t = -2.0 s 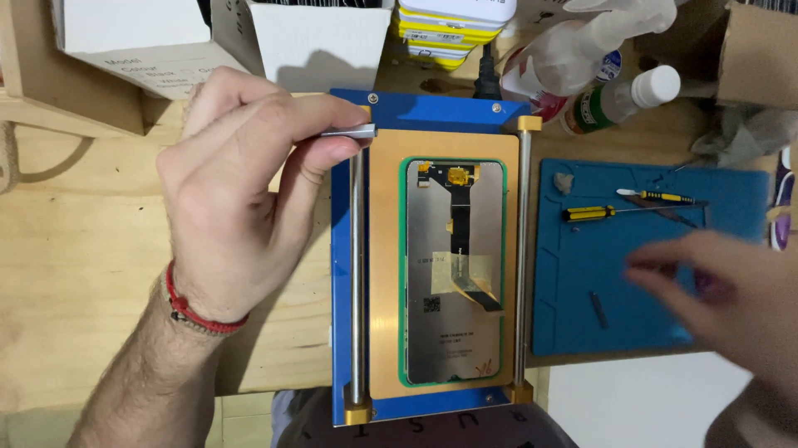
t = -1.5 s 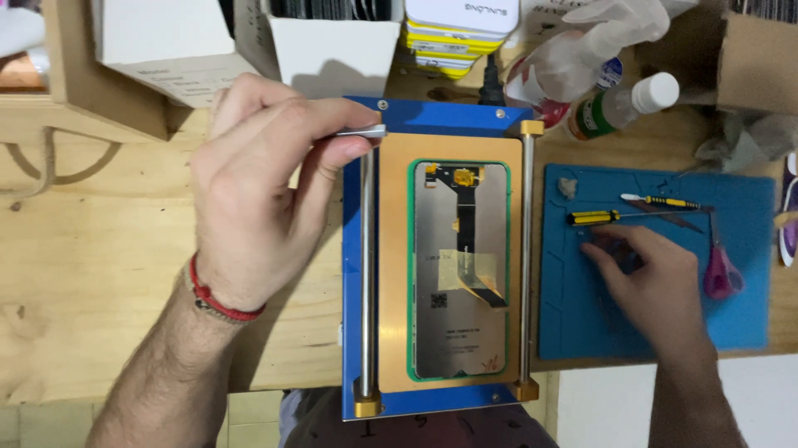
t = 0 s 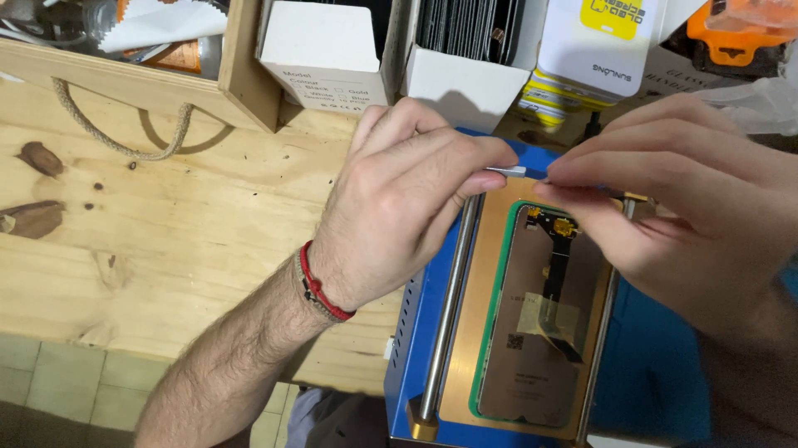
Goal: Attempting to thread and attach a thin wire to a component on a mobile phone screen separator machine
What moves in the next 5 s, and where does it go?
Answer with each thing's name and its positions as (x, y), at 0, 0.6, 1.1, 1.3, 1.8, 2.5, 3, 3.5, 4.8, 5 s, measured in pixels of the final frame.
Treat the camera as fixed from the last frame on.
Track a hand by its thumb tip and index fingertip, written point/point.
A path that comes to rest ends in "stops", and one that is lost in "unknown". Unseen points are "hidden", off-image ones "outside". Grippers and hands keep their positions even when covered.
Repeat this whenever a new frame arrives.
small metal rod wrapped in white paper: (509, 172) (509, 172) (514, 174) (516, 176) (525, 191) (534, 202) (514, 199) (512, 184) (524, 184) (497, 173)
left hand: (501, 177)/(508, 155) (500, 176)/(510, 157) (500, 178)/(511, 158) (498, 177)/(511, 161) (480, 179)/(516, 184) (494, 198)/(523, 176) (480, 201)/(507, 183) (506, 189)/(513, 182) (493, 180)/(512, 181) (512, 185)/(515, 136)
right hand: (522, 184)/(557, 167) (520, 191)/(541, 175) (519, 186)/(561, 150) (504, 190)/(548, 156) (518, 193)/(547, 175) (518, 208)/(554, 188) (506, 205)/(543, 194) (516, 181)/(538, 177) (508, 193)/(543, 173) (515, 180)/(549, 167)

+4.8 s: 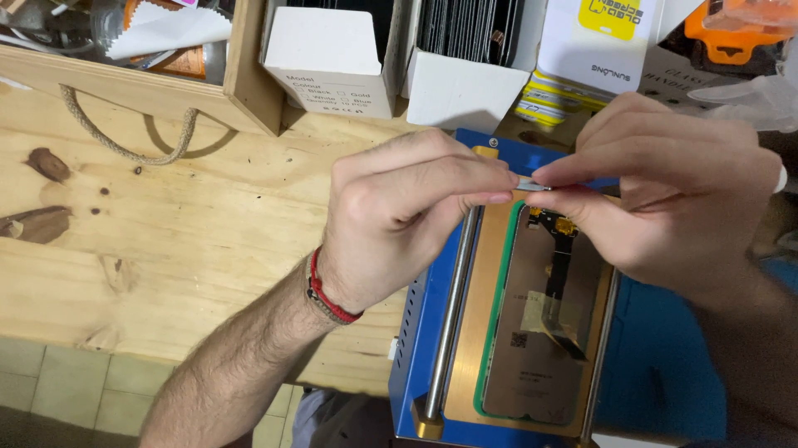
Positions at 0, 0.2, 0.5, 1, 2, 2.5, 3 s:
small metal rod wrapped in white paper: (526, 184) (499, 174) (509, 175) (495, 166) (497, 171) (489, 143) (440, 128)
left hand: (496, 181)/(514, 182) (515, 186)/(516, 138) (502, 175)/(513, 168) (504, 172)/(516, 132) (505, 186)/(509, 152) (466, 131)/(475, 183) (451, 150)/(444, 167)
right hand: (510, 194)/(545, 174) (517, 180)/(550, 167) (505, 187)/(539, 166) (506, 175)/(541, 159) (507, 175)/(541, 165) (760, 244)/(730, 202) outside/(787, 351)

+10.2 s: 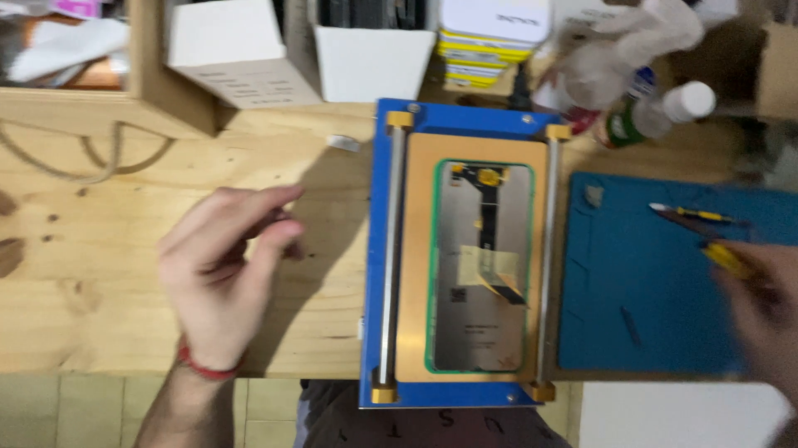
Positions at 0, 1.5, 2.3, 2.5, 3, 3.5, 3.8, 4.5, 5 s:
small metal rod wrapped in white paper: (282, 214) (302, 163) hidden hidden hidden hidden hidden hidden hidden
yellow and black screwdriver: (731, 260) (681, 264) stops
thin cutting wire: hidden (324, 200) (372, 223) (383, 228) (383, 246) (381, 254) (378, 255) hidden hidden
left hand: (301, 218)/(293, 198) (301, 174)/(288, 221) (302, 198)/(271, 236) (300, 208)/(269, 246) (290, 227)/(259, 268) (275, 243)/(248, 284) (261, 251)/(233, 291) (82, 291)/(75, 330) (66, 359)/(56, 401)
right hand: (703, 284)/(713, 254) (725, 319)/(715, 337) (755, 301)/(750, 328) (758, 301)/(756, 327) (761, 284)/(756, 306) (764, 276)/(765, 308) (754, 273)/(763, 304) (706, 237)/(714, 268) (686, 220)/(686, 254)

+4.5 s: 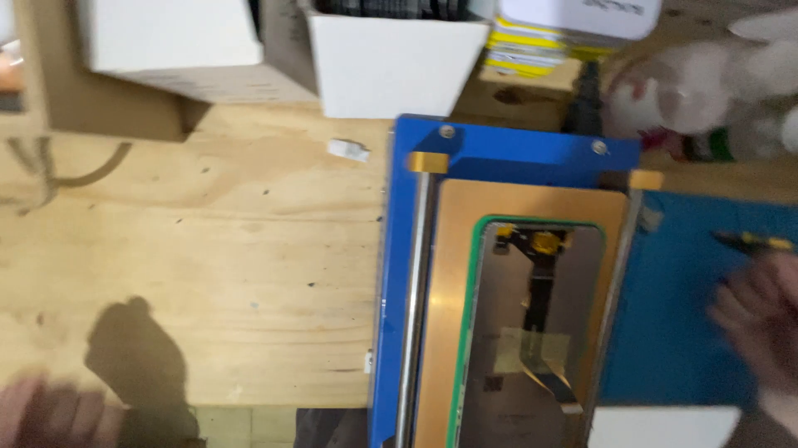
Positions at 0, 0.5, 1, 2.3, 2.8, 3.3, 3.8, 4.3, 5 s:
small metal rod wrapped in white paper: hidden hidden (266, 362) (243, 300) (200, 259) (191, 257) stops
left hand: (30, 320)/(28, 366) (17, 413)/outside (267, 377)/(294, 335) (300, 286)/(298, 289) (246, 229)/(240, 248) (240, 223)/(234, 242) stops
right hand: (764, 264)/(764, 299) (754, 254)/(744, 291) (731, 266)/(711, 276) (718, 307)/(701, 331) (719, 313)/(713, 353) (716, 309)/(717, 349) (728, 300)/(727, 340) (768, 255)/(765, 287) (777, 246)/(784, 281)

